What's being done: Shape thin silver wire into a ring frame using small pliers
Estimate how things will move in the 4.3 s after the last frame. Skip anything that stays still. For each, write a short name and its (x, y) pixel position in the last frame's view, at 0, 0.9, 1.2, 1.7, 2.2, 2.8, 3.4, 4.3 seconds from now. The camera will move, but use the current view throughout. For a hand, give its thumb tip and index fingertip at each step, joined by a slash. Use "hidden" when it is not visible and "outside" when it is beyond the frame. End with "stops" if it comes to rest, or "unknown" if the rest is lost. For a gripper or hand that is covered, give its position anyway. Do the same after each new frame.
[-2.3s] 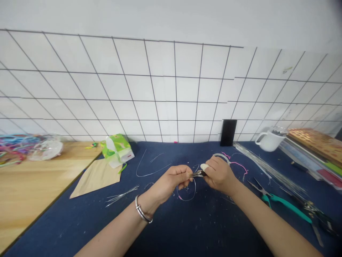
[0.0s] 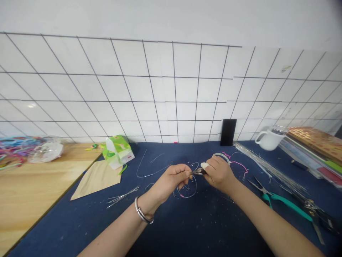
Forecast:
small yellow-handled pliers: (201, 171) (201, 171) (203, 170) (203, 170) (202, 170) (203, 170) (208, 161) (214, 156)
thin silver wire ring with pink bit: (187, 186) (188, 185) (190, 175) (190, 176) (190, 177) (190, 175) (193, 174) (198, 171)
left hand: (191, 172)/(192, 178) (192, 172)/(193, 178) (192, 170)/(193, 176) (190, 171)/(192, 176) (191, 171)/(193, 177) (191, 169)/(192, 175) (193, 174)/(194, 179) (190, 170)/(192, 166)
right hand: (204, 170)/(203, 168) (204, 170)/(204, 170) (204, 170)/(203, 166) (205, 170)/(204, 168) (205, 169)/(206, 170) (202, 171)/(203, 170) (202, 164)/(202, 166) (208, 158)/(207, 162)

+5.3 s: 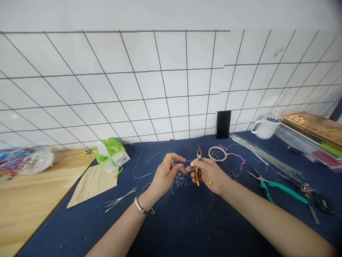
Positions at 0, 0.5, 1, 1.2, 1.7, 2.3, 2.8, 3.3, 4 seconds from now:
small yellow-handled pliers: (199, 159) (206, 158) (208, 156) (204, 155) (203, 156) stops
left hand: (182, 164)/(182, 161) (184, 166)/(183, 162) (179, 162)/(183, 161) (179, 162)/(183, 162) (185, 173)/(190, 170) (183, 166)/(185, 164) (186, 170)/(190, 168) (186, 169)/(186, 172) (186, 169)/(188, 172)
right hand: (194, 162)/(193, 164) (201, 156)/(199, 158) (201, 155)/(199, 158) (198, 159)/(198, 162) (196, 161)/(197, 164) (197, 162)/(197, 164) (199, 161)/(198, 162) (199, 163)/(200, 165) (199, 162)/(201, 165)

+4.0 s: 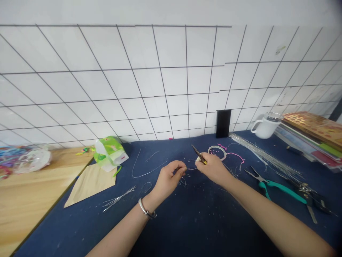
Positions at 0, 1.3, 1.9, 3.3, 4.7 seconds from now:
small yellow-handled pliers: (201, 157) (198, 160) (195, 163) (195, 164) (197, 161)
thin silver wire ring with pink bit: (190, 168) (192, 177) (191, 180) (189, 178) (189, 185)
left hand: (185, 169)/(187, 171) (190, 173)/(191, 176) (192, 175)/(193, 174) (189, 171)/(187, 173) (190, 173)/(188, 173)
right hand: (198, 162)/(200, 165) (196, 164)/(196, 166) (194, 170)/(194, 170) (196, 168)/(201, 171) (196, 170)/(191, 166)

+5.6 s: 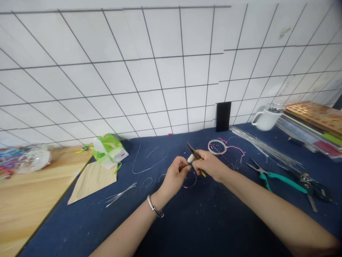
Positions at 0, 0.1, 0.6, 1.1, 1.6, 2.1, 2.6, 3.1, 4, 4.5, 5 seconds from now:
thin silver wire ring with pink bit: (189, 178) (189, 178) (189, 178) (190, 177) (189, 176) (186, 172) (187, 169) stops
left hand: (190, 167)/(188, 167) (190, 166)/(188, 166) (190, 166)/(188, 165) (192, 166)/(189, 167) (188, 163)/(186, 164) (184, 161)/(182, 161) (185, 162)/(184, 163) (186, 162)/(185, 164) (188, 163)/(187, 165) (186, 162)/(185, 161) (188, 163)/(186, 162)
right hand: (197, 166)/(192, 161) (196, 166)/(191, 161) (196, 164)/(192, 159) (195, 165)/(192, 162) (192, 164)/(191, 162) (190, 166)/(190, 163) (189, 164)/(191, 158) (192, 165)/(191, 159) (192, 160)/(192, 162) (194, 160)/(193, 161) (193, 163)/(192, 160)

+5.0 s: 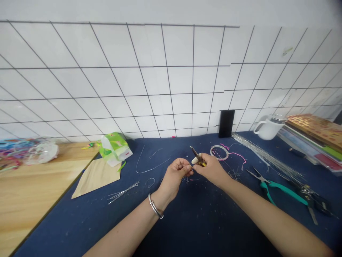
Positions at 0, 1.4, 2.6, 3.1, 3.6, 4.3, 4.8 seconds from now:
small yellow-handled pliers: (200, 158) (198, 156) (197, 164) (208, 152) (203, 159) (203, 159) (208, 155)
thin silver wire ring with pink bit: (192, 171) (187, 161) (184, 163) (187, 172) (188, 180) (190, 173) (189, 172)
left hand: (191, 166)/(190, 165) (186, 163)/(184, 161) (178, 165)/(176, 165) (182, 169)/(180, 169) (188, 173)/(188, 173) (187, 174)/(193, 169) (182, 170)/(187, 172)
right hand: (196, 166)/(195, 163) (194, 162)/(193, 160) (196, 168)/(197, 169) (203, 158)/(200, 160) (197, 165)/(194, 163) (198, 165)/(194, 163) (201, 158)/(199, 157)

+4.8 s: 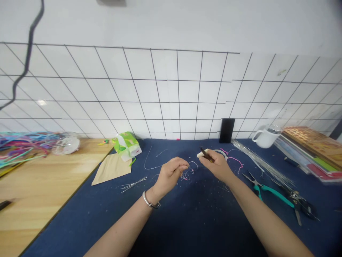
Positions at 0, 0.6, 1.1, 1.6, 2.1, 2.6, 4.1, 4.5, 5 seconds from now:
small yellow-handled pliers: (207, 156) (198, 168) (198, 169) (199, 168) (200, 165) (200, 164) (199, 164) (200, 166) (199, 167)
thin silver wire ring with pink bit: (191, 168) (189, 178) (188, 181) (190, 178) (192, 170) (194, 171) (192, 168) (195, 172) (194, 176)
left hand: (186, 166)/(190, 168) (189, 169)/(189, 175) (190, 172)/(189, 178) (191, 172)/(189, 177) (190, 170)/(189, 175) (190, 169)/(190, 172) (188, 166)/(189, 169) (190, 171)/(189, 176) (191, 173)/(189, 177)
right hand: (202, 158)/(200, 157) (201, 167)/(196, 163) (202, 166)/(196, 163) (203, 165)/(196, 161) (203, 163)/(198, 159) (203, 163)/(198, 159) (202, 162)/(198, 159) (203, 164)/(198, 160) (202, 164)/(198, 163)

